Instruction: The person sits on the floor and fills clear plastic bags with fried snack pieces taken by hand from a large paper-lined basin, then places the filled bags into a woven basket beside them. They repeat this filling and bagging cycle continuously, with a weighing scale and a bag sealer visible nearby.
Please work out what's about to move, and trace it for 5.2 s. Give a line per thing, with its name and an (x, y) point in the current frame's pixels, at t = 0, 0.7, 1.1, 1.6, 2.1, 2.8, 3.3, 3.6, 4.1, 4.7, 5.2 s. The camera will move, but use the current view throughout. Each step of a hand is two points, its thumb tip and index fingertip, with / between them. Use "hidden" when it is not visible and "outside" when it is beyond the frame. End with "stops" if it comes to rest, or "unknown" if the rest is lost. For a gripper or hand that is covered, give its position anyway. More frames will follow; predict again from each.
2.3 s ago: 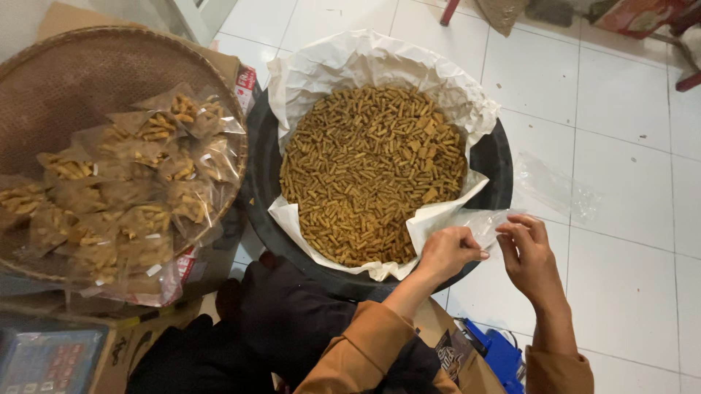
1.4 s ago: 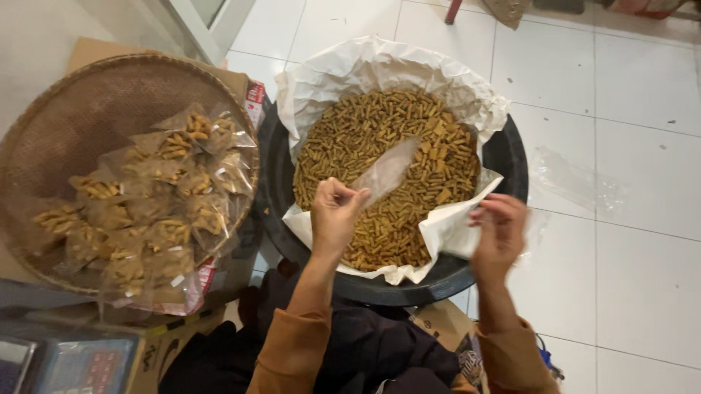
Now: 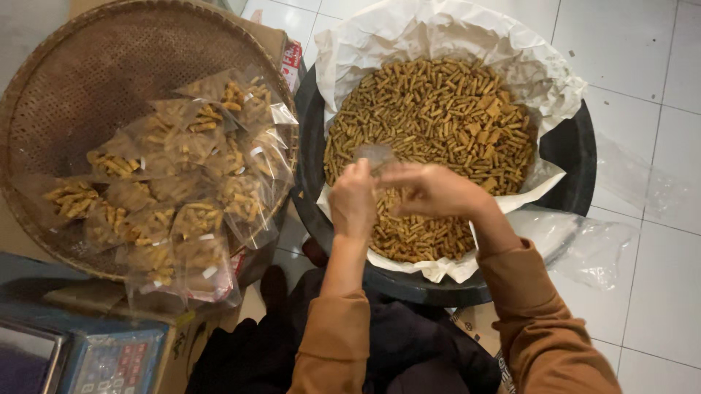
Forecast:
small clear plastic bag: (375, 162) (360, 152) (357, 157) (361, 162) (382, 179) (408, 179) (381, 168) (369, 162) (362, 165) (362, 169) (370, 169)
handful of fried snack sticks: hidden hidden hidden hidden (422, 187) (427, 171) hidden hidden hidden hidden hidden
left hand: (366, 175)/(366, 171) (348, 160)/(346, 144) (346, 163)/(344, 149) (350, 166)/(349, 153) (373, 182)/(374, 176) (396, 176)/(393, 173) (366, 169)/(361, 158) (353, 168)/(353, 145) (346, 169)/(345, 146) (346, 169)/(345, 149) (353, 174)/(354, 148)
right hand: (395, 215)/(380, 186) (356, 214)/(354, 188) (351, 170)/(360, 145) (369, 224)/(373, 214) (438, 175)/(420, 171) (457, 169)/(438, 155) (463, 110)/(458, 104) (386, 149)/(408, 132) (361, 155)/(364, 135) (378, 206)/(375, 189) (361, 222)/(361, 207)

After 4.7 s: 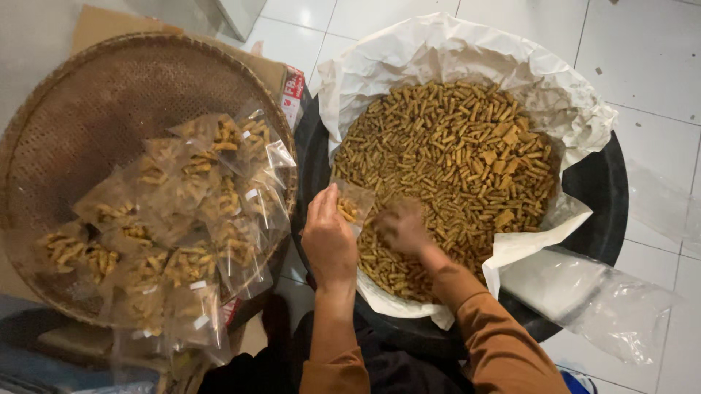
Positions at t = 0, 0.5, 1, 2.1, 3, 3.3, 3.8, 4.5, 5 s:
small clear plastic bag: (352, 206) (361, 205) (370, 209) (428, 207) (402, 206) (398, 208) (409, 208) (422, 214) (394, 210)
handful of fried snack sticks: hidden hidden hidden hidden hidden hidden (454, 235) (438, 220) hidden
left hand: (334, 206)/(333, 184) (343, 210)/(343, 183) (352, 210)/(352, 185) (415, 213)/(415, 186) (384, 209)/(380, 178) (380, 210)/(376, 180) (389, 207)/(389, 185) (405, 217)/(405, 190) (372, 212)/(372, 182)
right hand: (380, 233)/(376, 215) (361, 250)/(362, 234) (384, 239)/(384, 231) (474, 207)/(446, 204) (362, 267)/(367, 244) (372, 265)/(372, 249) (476, 217)/(458, 215) (466, 204)/(444, 195) (434, 257)/(436, 237)

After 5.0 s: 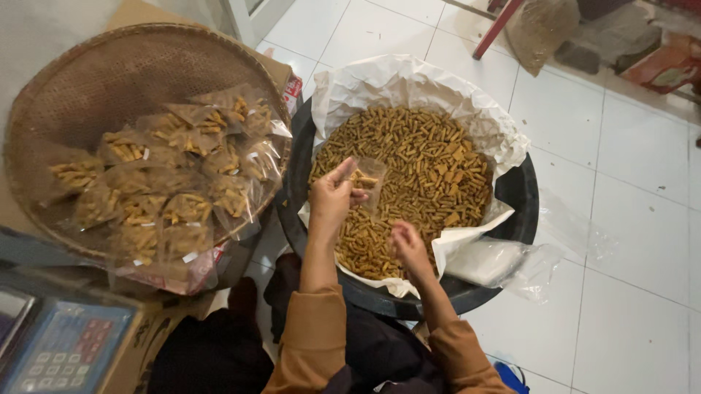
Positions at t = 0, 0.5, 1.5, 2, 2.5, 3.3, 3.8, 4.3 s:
small clear plastic bag: (366, 182) (374, 212) (366, 201) (348, 207) (328, 187) (156, 138) (139, 129) (118, 119)
left hand: (348, 181)/(351, 158) (355, 196)/(352, 184) (352, 199)/(359, 190) (323, 199)/(340, 196) (292, 172)/(312, 173) (151, 103)/(149, 119) (138, 126)/(130, 126) (538, 307)/(543, 300)
right hand: (394, 233)/(396, 220) (390, 205)/(392, 200) (393, 226)/(405, 194) (401, 211)/(406, 196) (382, 269)/(385, 258) (382, 256)/(382, 251) (450, 252)/(454, 244) (426, 282)/(423, 273)

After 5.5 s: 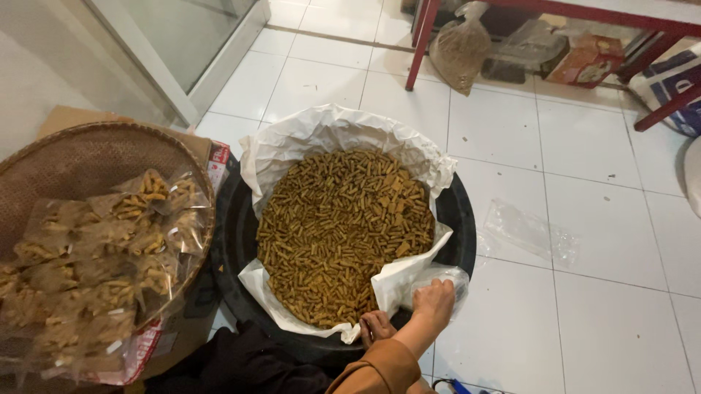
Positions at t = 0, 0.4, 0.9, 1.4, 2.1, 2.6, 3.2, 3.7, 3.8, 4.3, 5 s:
small clear plastic bag: hidden hidden hidden (447, 288) (304, 254) (316, 268) (332, 280) (317, 281) (316, 281) (328, 288) (336, 278)
left hand: (444, 297)/(444, 291) (438, 301)/(438, 298) (443, 294)/(437, 291) (441, 289)/(439, 289) (292, 247)/(295, 252) (309, 261)/(310, 257) (311, 253)/(295, 274) (329, 274)/(307, 276) (329, 277)/(310, 275) (334, 281)/(327, 277) (329, 293)/(328, 285)
right hand: (362, 320)/(363, 313) (362, 317)/(362, 312) (356, 315)/(356, 309) (357, 315)/(359, 308) (361, 313)/(363, 307) (360, 313)/(363, 307) (362, 313)/(365, 308) (335, 288)/(321, 277) (335, 282)/(316, 271) (338, 279)/(338, 273) (335, 310)/(325, 299)

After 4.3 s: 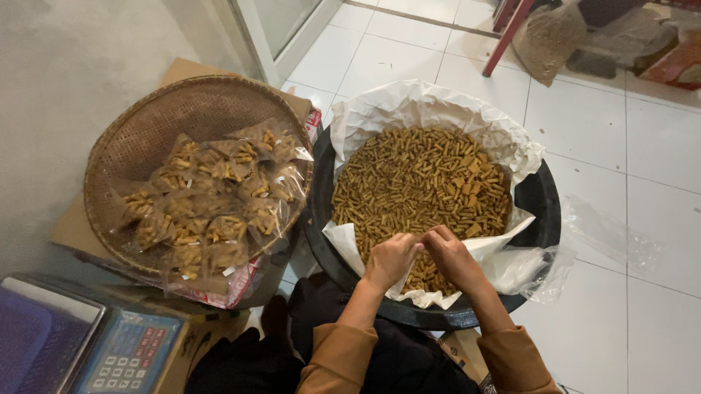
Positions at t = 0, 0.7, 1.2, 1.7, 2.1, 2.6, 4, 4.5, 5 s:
small clear plastic bag: (414, 254) (416, 247) (417, 246) (416, 239) (372, 218) (338, 196) (371, 200) (382, 206) (389, 212)
left hand: (421, 248)/(413, 244) (405, 262)/(405, 254) (411, 258)/(409, 255) (410, 244)/(412, 239) (359, 215)/(360, 213) (328, 201)/(323, 194) (360, 203)/(361, 183) (370, 209)/(373, 191) (378, 213)/(382, 201)
right hand: (425, 246)/(426, 241) (417, 276)/(408, 265) (427, 283)/(420, 270) (426, 295)/(416, 262) (399, 181)/(392, 173) (389, 137)/(403, 127) (400, 214)/(413, 206) (386, 244)/(395, 231) (443, 196)/(426, 191)

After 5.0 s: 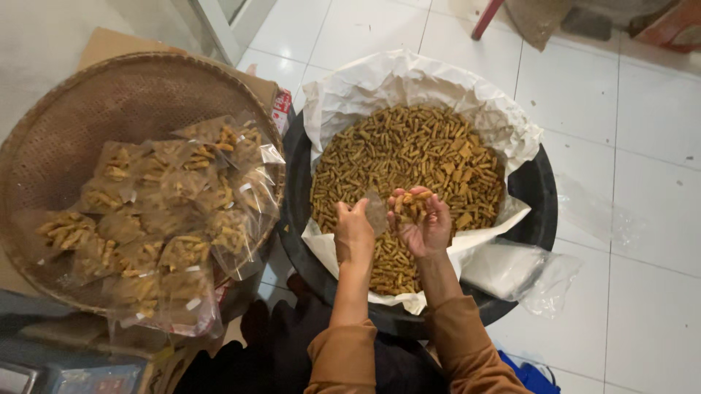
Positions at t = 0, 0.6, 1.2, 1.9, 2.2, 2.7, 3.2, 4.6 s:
small clear plastic bag: (373, 212) (376, 210) (352, 198) (363, 203) (380, 210) (385, 202) (354, 199) (355, 199)
handful of fried snack sticks: (413, 205) (380, 202) hidden hidden hidden hidden hidden hidden
handful of fried snack sticks: hidden hidden hidden hidden (423, 208) (390, 194) hidden hidden
left hand: (361, 215)/(365, 199) (365, 211)/(362, 196) (338, 210)/(339, 188) (347, 212)/(348, 190) (364, 215)/(366, 196) (372, 213)/(373, 192) (337, 208)/(334, 186) (336, 200)/(333, 180)
right hand: (436, 196)/(416, 191) (408, 201)/(383, 200) (365, 220)/(384, 207) (386, 233)/(388, 232) (444, 198)/(424, 194) (415, 191)/(401, 187) (413, 162)/(418, 162) (362, 250)/(368, 244)

